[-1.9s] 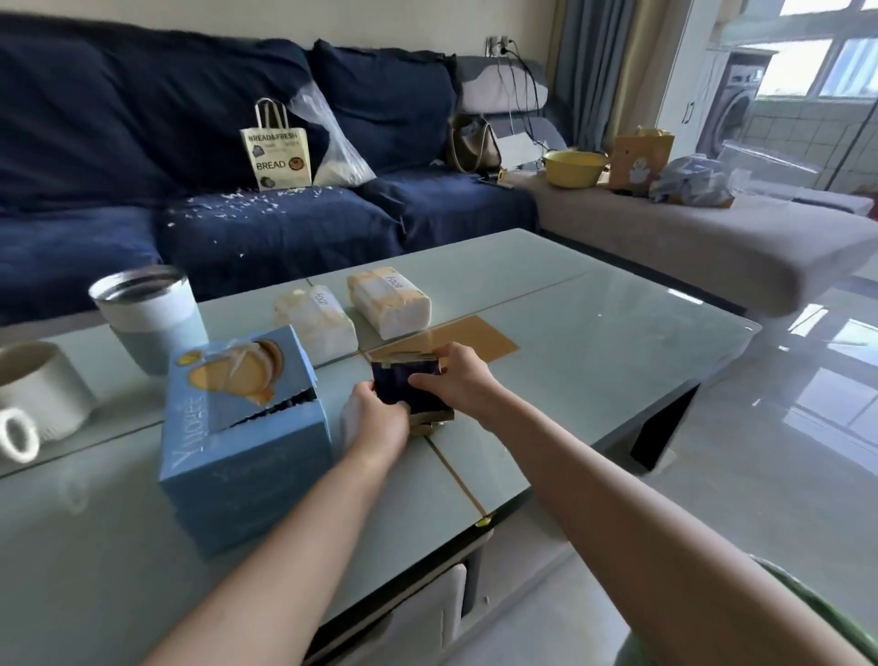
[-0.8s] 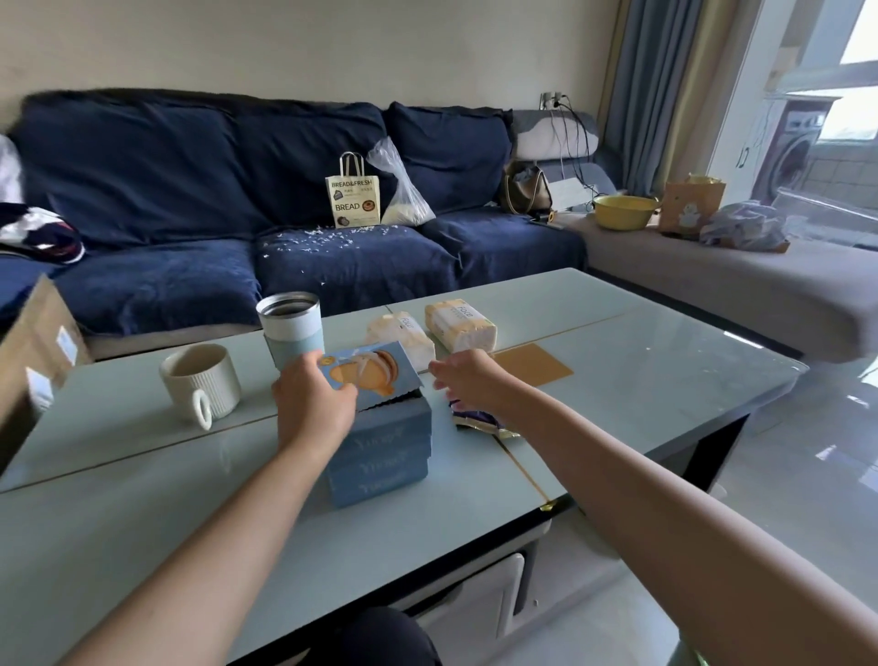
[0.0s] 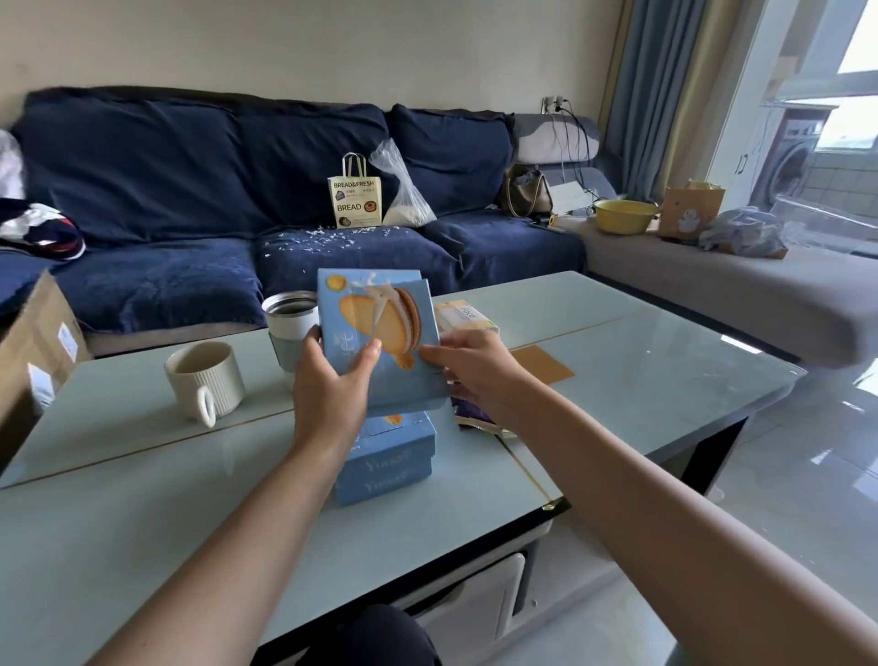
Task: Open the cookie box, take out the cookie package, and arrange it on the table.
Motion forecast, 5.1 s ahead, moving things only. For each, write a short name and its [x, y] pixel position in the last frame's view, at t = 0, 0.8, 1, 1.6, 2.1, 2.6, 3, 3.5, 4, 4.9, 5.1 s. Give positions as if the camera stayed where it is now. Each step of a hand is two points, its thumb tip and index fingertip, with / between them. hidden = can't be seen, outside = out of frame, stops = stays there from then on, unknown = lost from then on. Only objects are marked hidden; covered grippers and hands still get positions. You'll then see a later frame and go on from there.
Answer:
blue cookie box: [383, 339] [674, 493] [689, 503] [670, 501] [684, 539] [672, 532] [677, 509] [665, 498] [657, 504] [705, 545] [709, 544]
left hand: [373, 339]/[341, 331] [690, 526]/[657, 473] [714, 526]/[685, 482] [680, 467]/[664, 464] [683, 482]/[618, 417] [683, 494]/[659, 477] [672, 465]/[649, 465] [659, 469]/[636, 461] [664, 488]/[637, 466] [682, 465]/[680, 495] [685, 464]/[689, 499]
right hand: [418, 353]/[418, 356] [723, 445]/[720, 461] [729, 461]/[722, 459] [721, 463]/[705, 458] [702, 479]/[698, 474] [705, 484]/[723, 462] [735, 477]/[742, 494] [721, 488]/[726, 482] [715, 503]/[729, 481] [730, 515]/[746, 486] [739, 513]/[757, 489]

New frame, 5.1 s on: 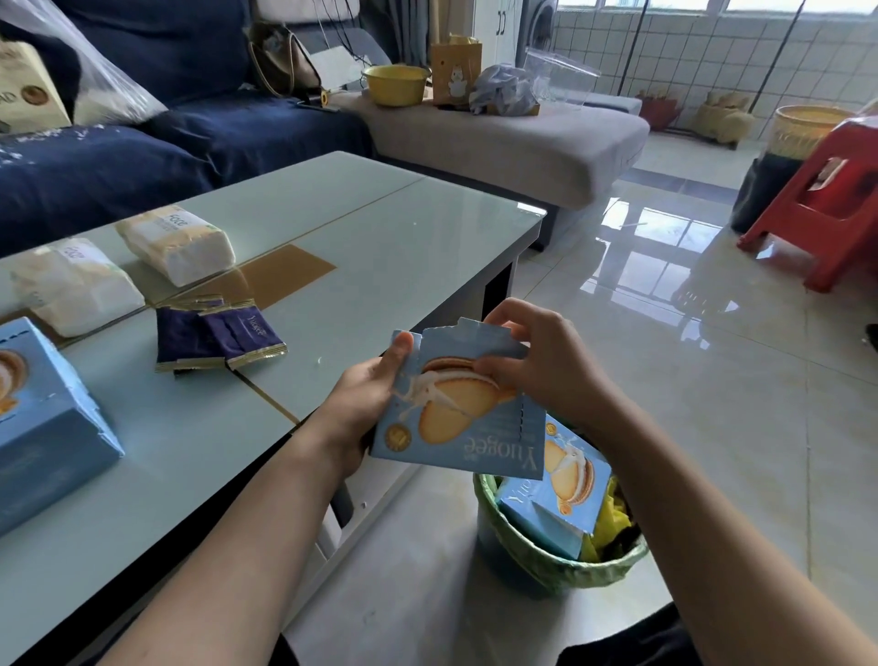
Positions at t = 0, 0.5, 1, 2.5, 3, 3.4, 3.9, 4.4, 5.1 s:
blue cookie box: [460, 402] [485, 375] [489, 374] [439, 408] [433, 416] [447, 413] [475, 383] [414, 379] [211, 348]
purple and gold cookie packets: hidden hidden hidden [453, 391] [450, 398] [462, 399] [452, 387] [442, 375] [269, 360]
left hand: [413, 334]/[437, 366] [453, 385]/[449, 354] [443, 355]/[426, 339] [419, 393]/[401, 362] [417, 393]/[407, 363] [429, 361]/[416, 354] [501, 445]/[428, 321] [375, 364]/[365, 402] [149, 310]/[169, 318]
right hand: [475, 364]/[483, 335] [513, 346]/[531, 319] [523, 337]/[543, 308] [469, 396]/[453, 355] [452, 426]/[436, 349] [454, 426]/[447, 351] [482, 378]/[485, 381] [413, 369]/[434, 358] [253, 369]/[276, 347]

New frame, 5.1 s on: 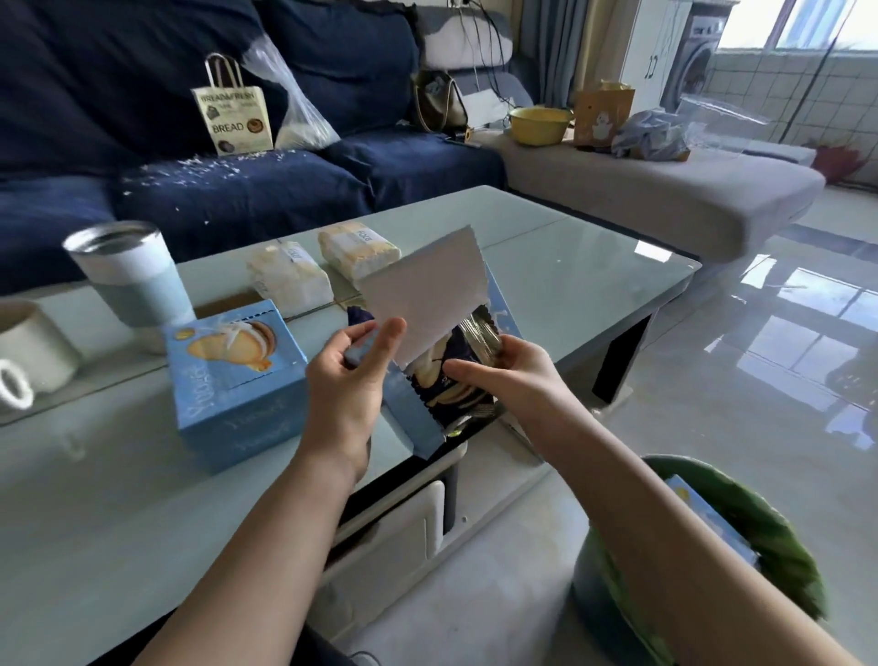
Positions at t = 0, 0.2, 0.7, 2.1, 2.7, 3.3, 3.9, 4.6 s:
blue cookie box: [428, 350] [391, 342] [315, 317] [256, 299] [402, 351] [480, 353] [713, 446] [734, 547]
purple and gold cookie packets: [460, 368] [443, 357] [420, 341] [372, 401] stops
left hand: [409, 314]/[391, 319] [374, 299]/[372, 321] [332, 298]/[327, 306] [233, 269]/[253, 318] [351, 285]/[375, 306] [455, 365]/[418, 319] [638, 447]/[612, 409] [701, 526]/[666, 495]
right hand: [443, 373]/[459, 357] [428, 362]/[446, 350] [412, 341]/[428, 322] [422, 312]/[422, 310] [495, 326]/[483, 331] [519, 346]/[534, 320] [719, 435]/[719, 404] [762, 561]/[758, 551]

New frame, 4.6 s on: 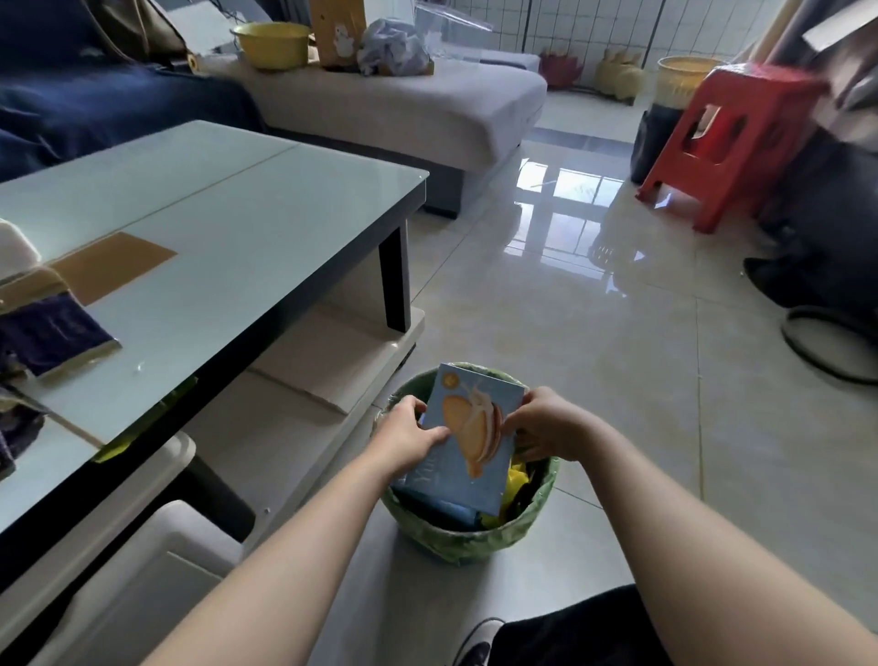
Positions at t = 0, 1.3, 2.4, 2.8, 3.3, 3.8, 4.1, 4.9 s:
blue cookie box: [464, 439] [144, 571] stops
blue cookie box: outside outside outside outside outside outside outside [7, 382]
left hand: [453, 427]/[428, 409] outside/[8, 359] outside outside outside outside outside outside
right hand: [500, 436]/[505, 426] [129, 383]/[134, 341] outside outside outside outside outside outside

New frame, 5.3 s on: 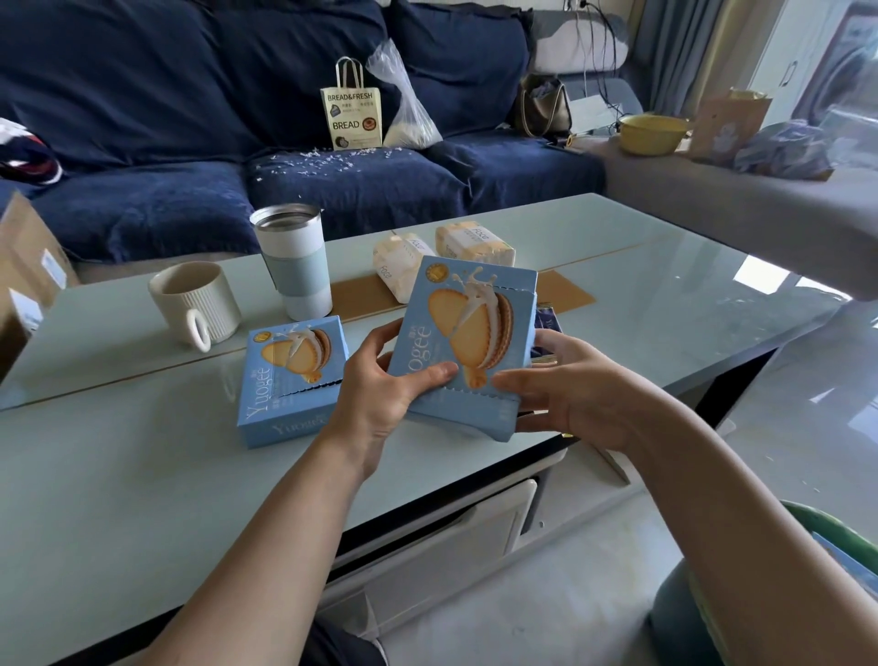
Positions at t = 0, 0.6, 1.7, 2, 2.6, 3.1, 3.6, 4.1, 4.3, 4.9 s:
blue cookie box: [465, 345] [469, 318] [476, 337] [480, 341] [480, 330] [491, 344] [505, 357] [497, 399] [494, 395] [455, 363]
left hand: [456, 368]/[422, 324] [459, 353]/[409, 323] [447, 353]/[428, 329] [457, 363]/[425, 331] [465, 370]/[417, 319] [482, 387]/[429, 319] [494, 410]/[447, 331] [495, 382]/[458, 358] [491, 389]/[455, 363] [449, 350]/[416, 340]
right hand: [496, 386]/[490, 351] [478, 366]/[495, 338] [490, 364]/[537, 288] [489, 356]/[540, 305] [532, 311]/[531, 310] [538, 330]/[541, 333] [536, 322]/[538, 333] [495, 348]/[529, 322] [489, 349]/[543, 298] [509, 359]/[502, 348]

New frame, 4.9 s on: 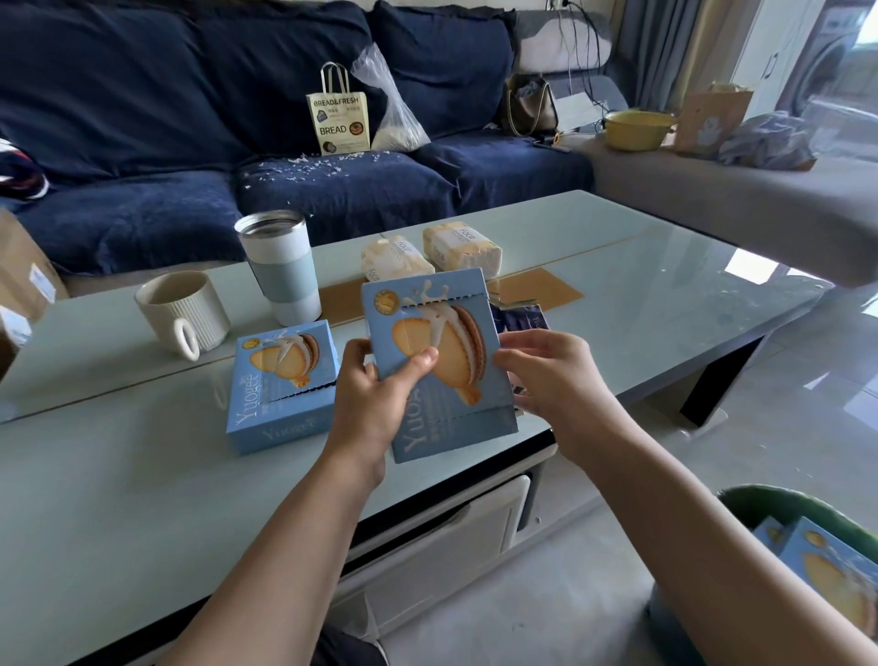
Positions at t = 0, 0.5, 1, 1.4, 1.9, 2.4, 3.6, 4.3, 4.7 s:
blue cookie box: [439, 363] [436, 363] [444, 364] [447, 372] [476, 351] [477, 370] [437, 339] [430, 337] [427, 339]
purple cookie packets: hidden hidden hidden hidden hidden [503, 406] [467, 375] [446, 341] [455, 355]
left hand: [433, 350]/[402, 341] [427, 345]/[395, 343] [438, 351]/[401, 342] [443, 352]/[406, 353] [478, 398]/[411, 308] [495, 416]/[436, 317] [443, 383]/[392, 290] [418, 372]/[381, 297] [415, 373]/[382, 298]
right hand: [494, 357]/[485, 346] [486, 358]/[489, 339] [490, 330]/[504, 318] [494, 340]/[492, 326] [509, 352]/[514, 332] [492, 331]/[507, 309] [428, 356]/[438, 360] [405, 347]/[425, 342] [409, 362]/[425, 356]

